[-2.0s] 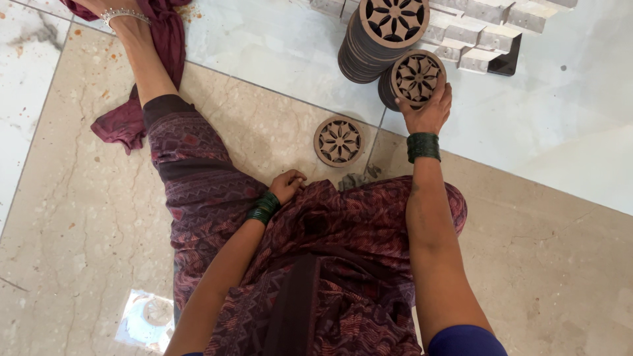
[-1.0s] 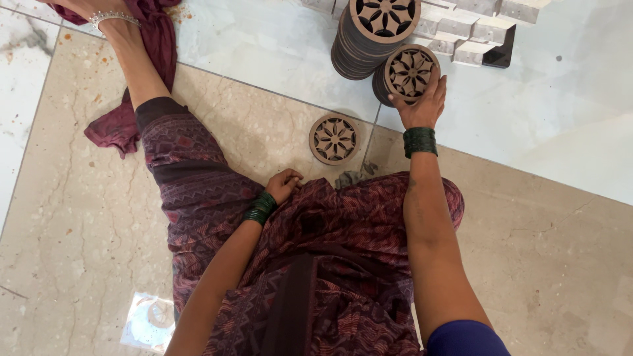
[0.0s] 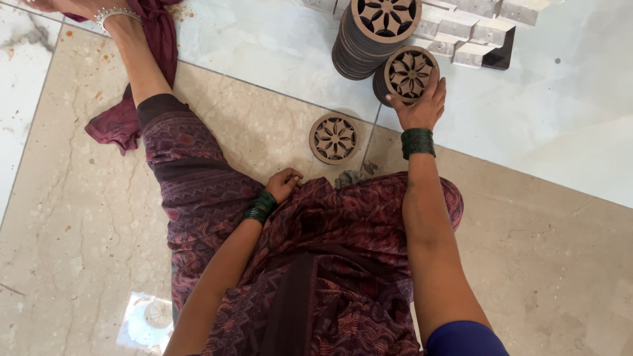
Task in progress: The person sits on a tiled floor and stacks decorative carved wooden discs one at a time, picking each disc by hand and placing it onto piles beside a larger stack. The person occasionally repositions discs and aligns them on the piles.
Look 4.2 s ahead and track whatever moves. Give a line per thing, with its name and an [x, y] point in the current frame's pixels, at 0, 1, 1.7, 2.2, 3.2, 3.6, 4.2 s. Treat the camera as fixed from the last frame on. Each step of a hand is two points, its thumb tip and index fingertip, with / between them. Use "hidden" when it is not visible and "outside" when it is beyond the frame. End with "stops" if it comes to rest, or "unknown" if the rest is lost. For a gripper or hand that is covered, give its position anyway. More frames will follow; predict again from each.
carved wooden disc with flower pattern: [334, 138] [334, 138] [334, 138] [334, 138] [330, 134] [326, 131] [342, 123]
left hand: [298, 175]/[303, 175] [298, 176]/[303, 175] [305, 173]/[308, 171] [300, 167]/[302, 160] [311, 177]/[303, 182] [315, 179]/[310, 174] [329, 187]/[323, 174]
right hand: [387, 100]/[437, 69] [388, 101]/[436, 69] [368, 102]/[387, 75] [333, 150]/[338, 139] [342, 148]/[340, 137] [344, 135]/[339, 127] [366, 114]/[367, 115]

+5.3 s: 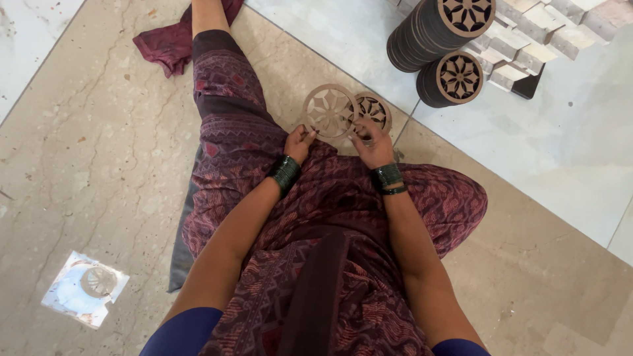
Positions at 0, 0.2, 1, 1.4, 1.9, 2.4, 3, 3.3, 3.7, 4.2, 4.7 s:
carved wooden disc with flower pattern: [330, 112] [334, 117] [341, 119] [537, 45] [460, 82] [444, 87] [445, 87] [445, 88] [444, 88] [441, 89] [438, 92]
left hand: [320, 126]/[316, 129] [320, 130]/[321, 124] [320, 127]/[327, 127] [327, 150]/[331, 151] [317, 155]/[319, 155] [313, 159]/[316, 158] [314, 159]/[317, 160] [314, 160]/[316, 160] [313, 161]/[315, 161] [310, 161]/[314, 161] [305, 163]/[308, 165]
right hand: [349, 137]/[355, 122] [348, 141]/[355, 124] [357, 147]/[359, 131] [496, 85]/[516, 78] [445, 111]/[461, 106] [432, 117]/[447, 109] [436, 117]/[451, 107] [437, 117]/[451, 107] [474, 106]/[479, 103] [461, 99]/[472, 92] [458, 99]/[464, 93]

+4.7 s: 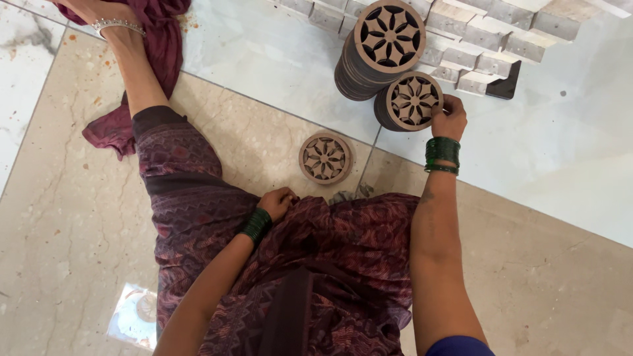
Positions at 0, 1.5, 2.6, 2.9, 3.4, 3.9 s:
carved wooden disc with flower pattern: [414, 101] [416, 102] [425, 91] stops
carved wooden disc with flower pattern: [325, 158] [325, 158] [325, 158] [331, 151] [336, 140] [333, 134]
left hand: [290, 196]/[294, 197] [291, 196]/[295, 198] [302, 187]/[306, 185] stops
right hand: [437, 105]/[443, 96] [441, 106]/[448, 87] [361, 141]/[355, 130] [362, 151]/[351, 136] [361, 156]/[358, 136] [350, 153]/[354, 135]

